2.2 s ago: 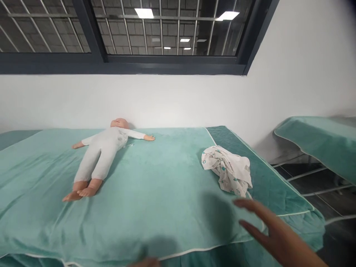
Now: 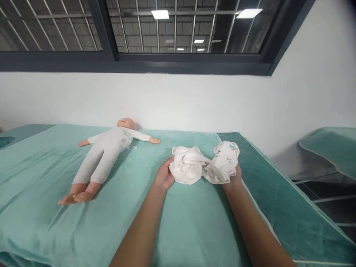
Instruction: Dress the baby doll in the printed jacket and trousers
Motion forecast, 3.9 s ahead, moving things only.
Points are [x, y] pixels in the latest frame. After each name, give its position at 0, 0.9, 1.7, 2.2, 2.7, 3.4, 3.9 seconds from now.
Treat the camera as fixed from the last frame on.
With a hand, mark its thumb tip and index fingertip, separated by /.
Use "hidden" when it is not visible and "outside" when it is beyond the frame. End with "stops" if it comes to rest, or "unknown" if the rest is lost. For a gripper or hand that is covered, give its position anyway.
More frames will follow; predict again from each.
printed white baby jacket: [187, 165] [191, 172] [201, 257] [188, 203] [177, 226] [192, 210] [187, 212]
printed white baby trousers: [223, 162] [247, 188] [275, 192] stops
left hand: [176, 156]/[181, 154] [173, 158]/[171, 153] [144, 147]/[155, 145] [123, 161]/[137, 152] [141, 173]/[137, 172] [167, 180]/[161, 186] [144, 171]/[138, 168]
right hand: [233, 156]/[219, 150] [257, 181]/[249, 167] [205, 150]/[194, 147] [246, 160]/[229, 155] [222, 167]/[218, 168] [244, 178]/[236, 171] [236, 160]/[229, 157]

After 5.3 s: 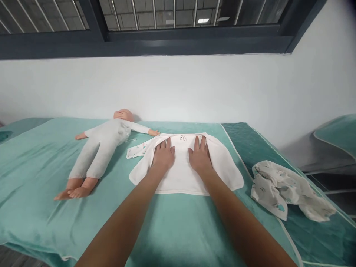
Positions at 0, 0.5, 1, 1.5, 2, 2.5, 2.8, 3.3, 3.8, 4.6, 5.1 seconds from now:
left hand: [174, 148]/[169, 138] [173, 149]/[169, 144] [173, 152]/[167, 145] [170, 149]/[164, 145] [169, 149]/[164, 148] [169, 149]/[163, 147] [168, 147]/[163, 146] [168, 147]/[163, 145] [168, 147]/[164, 146] [175, 152]/[178, 150] [176, 152]/[179, 152]
right hand: [192, 149]/[198, 138] [190, 151]/[197, 144] [188, 158]/[197, 149] [188, 149]/[197, 139] [187, 150]/[194, 142] [215, 144]/[212, 143] [220, 153]/[225, 159] [239, 141]/[243, 140] [240, 148]/[241, 144] [195, 152]/[198, 144] [191, 156]/[193, 146]

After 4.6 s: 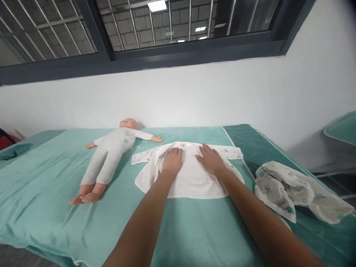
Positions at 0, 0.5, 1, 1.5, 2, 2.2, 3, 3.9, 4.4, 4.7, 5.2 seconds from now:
printed white baby jacket: [188, 171] [187, 171] [183, 172] [185, 174] [185, 173] [186, 173] [185, 173] [188, 173] [188, 173] [183, 176] [183, 176]
left hand: [178, 156]/[180, 154] [178, 157]/[181, 156] [148, 175]/[154, 170] [140, 171]/[140, 174] [134, 169]/[135, 171] [136, 171]/[137, 171] [133, 173]/[134, 172] [148, 178]/[151, 180] [155, 182]/[159, 169] [155, 183]/[158, 169] [150, 200]/[153, 201]
right hand: [197, 156]/[200, 148] [193, 159]/[195, 150] [195, 164]/[197, 151] [156, 159]/[157, 150] [156, 157]/[152, 155] [156, 157]/[155, 152] [158, 153]/[156, 149] [167, 153]/[164, 148] [164, 157]/[169, 148] [172, 157]/[177, 148] [187, 169]/[193, 157]

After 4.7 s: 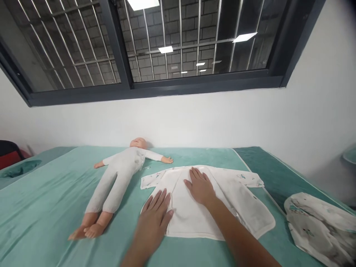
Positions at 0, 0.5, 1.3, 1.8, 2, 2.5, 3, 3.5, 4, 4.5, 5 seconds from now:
baby doll with white cloth body: [125, 163] [125, 163] [123, 165] [130, 165] [152, 160] [177, 168] [204, 177] [213, 175] [217, 177] [217, 176] [213, 179]
printed white baby jacket: [201, 205] [201, 205] [201, 205] [201, 205] [201, 205] [201, 205] [183, 211] [186, 207] [185, 207] [186, 205] [187, 204]
left hand: [170, 213]/[173, 195] [167, 237]/[169, 238] [112, 179]/[108, 173] [118, 164]/[127, 169] [135, 164]/[144, 164] unknown
right hand: [187, 180]/[191, 170] [205, 196]/[208, 182] [149, 160]/[154, 154] [134, 145]/[139, 146] [151, 138]/[156, 137] unknown

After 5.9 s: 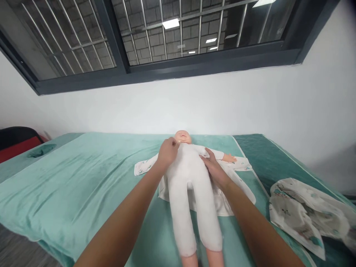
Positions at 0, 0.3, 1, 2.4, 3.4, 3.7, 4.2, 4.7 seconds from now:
baby doll with white cloth body: [187, 165] [189, 167] [187, 165] [187, 157] [177, 157] [180, 158] [183, 168] [183, 168]
printed white baby jacket: [165, 174] [175, 178] [171, 169] hidden [210, 171] [208, 173] [191, 160] [184, 169]
left hand: [181, 143]/[179, 148] [197, 151]/[199, 154] [164, 193]/[164, 194] [216, 161]/[217, 157] [198, 155]/[201, 154] [204, 155]/[207, 149] [178, 143]/[182, 143] [175, 146]/[180, 147]

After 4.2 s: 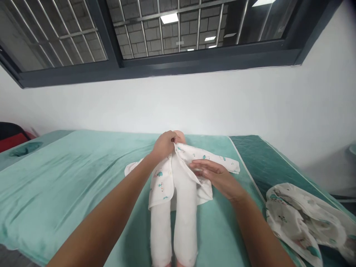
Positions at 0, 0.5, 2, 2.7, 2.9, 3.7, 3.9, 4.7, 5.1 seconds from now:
printed white baby jacket: [185, 165] [178, 173] [179, 175] [178, 175] [177, 177] [183, 169] [184, 169] stops
left hand: [172, 145]/[176, 145] [169, 148]/[174, 149] [148, 211]/[149, 210] [146, 214]/[147, 210] [143, 211]/[145, 204] [165, 163]/[169, 159] [165, 160]/[171, 159] [131, 160]/[137, 155] [130, 160]/[134, 159]
right hand: [202, 171]/[193, 164] [200, 194]/[194, 190] [206, 206]/[207, 193] [212, 210]/[206, 190] [213, 209]/[213, 191] [198, 165]/[191, 164] [201, 162]/[192, 162] [237, 159]/[233, 154] [248, 163]/[247, 160]

